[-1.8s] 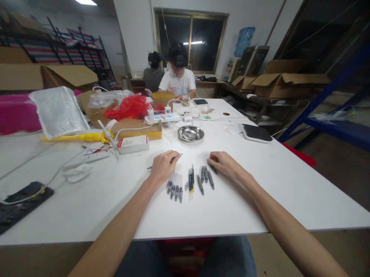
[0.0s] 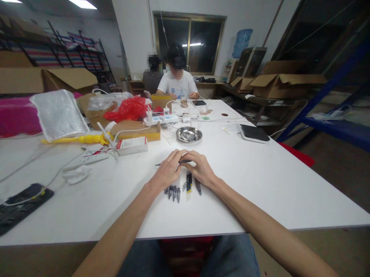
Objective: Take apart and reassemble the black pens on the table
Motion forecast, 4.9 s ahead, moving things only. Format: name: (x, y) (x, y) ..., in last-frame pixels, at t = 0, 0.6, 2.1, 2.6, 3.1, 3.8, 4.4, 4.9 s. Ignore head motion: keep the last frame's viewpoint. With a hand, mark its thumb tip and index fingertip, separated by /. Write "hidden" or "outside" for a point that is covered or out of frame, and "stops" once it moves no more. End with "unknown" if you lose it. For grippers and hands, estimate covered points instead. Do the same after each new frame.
clear pen barrel with black grip: (169, 163) (174, 159) (186, 160) (185, 160) (184, 157) (183, 161) (189, 161) (189, 161)
dark gray pen upper body: (186, 161) (190, 160) (193, 159) (192, 159) (191, 157) (197, 161) stops
left hand: (181, 164)/(191, 151) (183, 171)/(193, 142) (186, 161)/(186, 162) (186, 160)/(184, 160) (184, 159)/(184, 159) (166, 157)/(170, 143) (173, 160)/(168, 167) (174, 168)/(166, 176)
right hand: (184, 162)/(181, 162) (184, 160)/(181, 160) (189, 153)/(191, 162) (189, 152)/(192, 166) (189, 156)/(191, 163) (189, 163)/(188, 161) (192, 192)/(186, 163) (190, 195)/(183, 163)

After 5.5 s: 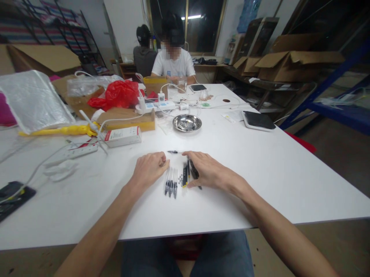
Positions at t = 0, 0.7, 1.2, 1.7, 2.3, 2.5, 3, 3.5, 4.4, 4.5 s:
clear pen barrel with black grip: (164, 163) (182, 156) (175, 155) (174, 155) (169, 154) (169, 154) (171, 155) (170, 160) (164, 162) (163, 162)
black ink refill: (188, 171) (195, 139) (188, 149) (183, 151) (178, 148) (180, 149) (181, 151) (181, 156) (179, 152) (178, 152)
left hand: (167, 161)/(163, 164) (190, 148)/(189, 158) (186, 153)/(186, 157) (181, 153)/(179, 160) (174, 152)/(174, 157) (174, 152)/(174, 158) (176, 154)/(176, 158) (185, 160)/(186, 157) (179, 155)/(180, 156) (178, 154)/(180, 157)
right hand: (188, 188)/(182, 158) (188, 151)/(190, 141) (198, 144)/(190, 139) (187, 152)/(193, 141) (184, 172)/(185, 172) (189, 154)/(191, 157) (188, 153)/(188, 152) (183, 157)/(191, 159) (200, 161)/(203, 158) (202, 165)/(209, 165)

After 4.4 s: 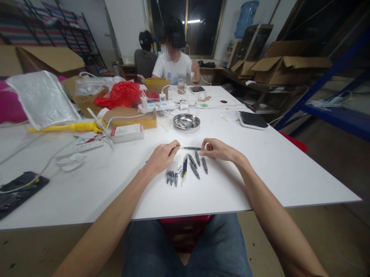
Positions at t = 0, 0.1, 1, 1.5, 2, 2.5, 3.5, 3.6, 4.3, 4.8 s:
clear pen barrel with black grip: (165, 154) (165, 154) (170, 154) (172, 153) (167, 150) (182, 148) (179, 149) (179, 149) stops
dark gray pen upper body: (205, 165) (205, 165) (197, 147) (193, 148) (190, 151) (191, 148) (192, 147) (191, 147) (189, 146) (189, 143)
left hand: (179, 148)/(180, 150) (178, 148)/(180, 151) (183, 151)/(184, 154) (183, 152)/(184, 152) (187, 159)/(197, 136) (179, 146)/(180, 147) (183, 150)/(179, 150) (183, 151)/(179, 149) (179, 148)/(178, 153) (175, 145)/(176, 150)
right hand: (198, 154)/(201, 152) (199, 157)/(206, 158) (191, 150)/(188, 149) (189, 151)/(185, 150) (182, 151)/(184, 157) (189, 141)/(190, 153) (186, 145)/(186, 150) (187, 147)/(186, 148) (188, 145)/(189, 151) (192, 141)/(194, 150)

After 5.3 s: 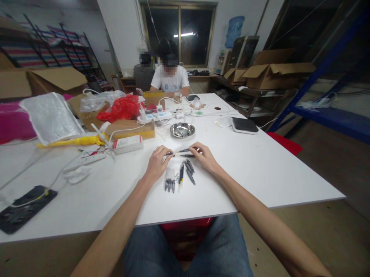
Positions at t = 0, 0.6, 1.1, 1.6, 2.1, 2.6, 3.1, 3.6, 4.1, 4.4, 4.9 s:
dark gray pen upper body: (190, 149) (191, 152) (184, 155) stops
clear pen barrel with black grip: (166, 182) (166, 182) (162, 176) (158, 175) (158, 173) (165, 163) (173, 158) (172, 160) (171, 160) (170, 163) (165, 160)
black ink refill: hidden hidden (181, 172) (181, 172) (181, 172) (180, 168) (185, 147) (185, 151) (180, 156) (178, 159) (176, 157)
left hand: (173, 154)/(174, 155) (172, 158)/(165, 167) (169, 161)/(164, 165) (169, 160)/(163, 165) (167, 159)/(163, 164) (172, 160)/(165, 163) (178, 159)/(175, 161) (181, 160)/(177, 162) (178, 158)/(175, 160) (180, 160)/(181, 161) (173, 156)/(176, 157)
right hand: (189, 148)/(189, 152) (191, 152)/(187, 151) (181, 169)/(181, 166) (182, 174)/(180, 156) (182, 187)/(177, 157) (182, 178)/(178, 152) (181, 158)/(184, 146) (186, 151)/(186, 149) (188, 152)/(184, 151) (180, 157)/(181, 156) (179, 171)/(178, 168)

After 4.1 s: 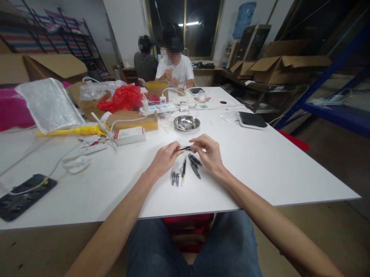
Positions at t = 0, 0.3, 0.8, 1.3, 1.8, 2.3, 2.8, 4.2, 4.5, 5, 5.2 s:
clear pen barrel with black grip: (175, 152) (175, 155) (169, 152) (166, 153) (170, 148) (169, 152) (170, 153) (165, 154) stops
black ink refill: (184, 148) (183, 151) (180, 150) (177, 148) (177, 140) (182, 145) (184, 148) (181, 148) (178, 147) stops
dark gray pen upper body: (196, 160) (196, 160) (196, 160) (196, 160) (196, 160) (196, 160) (196, 160) (194, 156) (192, 133) (189, 145) (189, 144)
left hand: (182, 151)/(179, 153) (184, 153)/(185, 154) (176, 149)/(179, 150) (177, 149)/(179, 152) (174, 144)/(176, 146) (178, 148)/(180, 149) (180, 150)/(183, 152) (182, 151)/(183, 153) (177, 148)/(179, 150) stops
right hand: (193, 144)/(189, 143) (184, 150)/(185, 149) (183, 164)/(181, 161) (182, 165)/(180, 170) (182, 165)/(182, 167) (184, 161)/(182, 164) (191, 146)/(189, 148) (195, 155)/(196, 157) (190, 133)/(190, 135) (186, 141)/(186, 144) (186, 141)/(186, 142)

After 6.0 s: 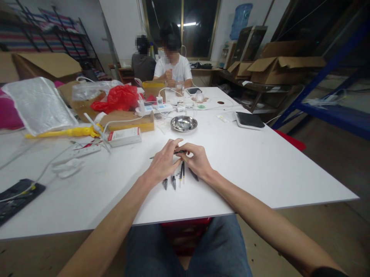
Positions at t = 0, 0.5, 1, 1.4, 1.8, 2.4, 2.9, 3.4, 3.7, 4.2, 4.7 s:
clear pen barrel with black grip: (165, 155) (179, 147) (173, 148) (174, 150) (172, 149) (172, 149) (177, 147) (179, 144) stops
dark gray pen upper body: (182, 152) (188, 146) (185, 148) (186, 149) (185, 149) (185, 149) (194, 148) stops
clear pen barrel with black grip: (165, 183) (165, 183) (165, 183) (165, 183) (165, 183) (165, 183) (165, 183) (166, 180) (164, 166) (165, 142) (171, 151)
left hand: (180, 158)/(184, 140) (178, 151)/(181, 140) (175, 151)/(174, 154) (177, 152)/(175, 152) (177, 151)/(175, 150) (174, 149)/(175, 151) (166, 149)/(171, 145) (165, 168)/(160, 171) (163, 167)/(160, 171) (170, 141)/(168, 145) (177, 150)/(174, 152)
right hand: (178, 153)/(174, 154) (188, 137)/(190, 151) (182, 144)/(186, 153) (183, 143)/(185, 154) (182, 143)/(185, 154) (182, 145)/(188, 155) (190, 150)/(190, 149) (181, 172)/(179, 156) (185, 183)/(178, 158) (183, 182)/(178, 157) (179, 178)/(177, 155)

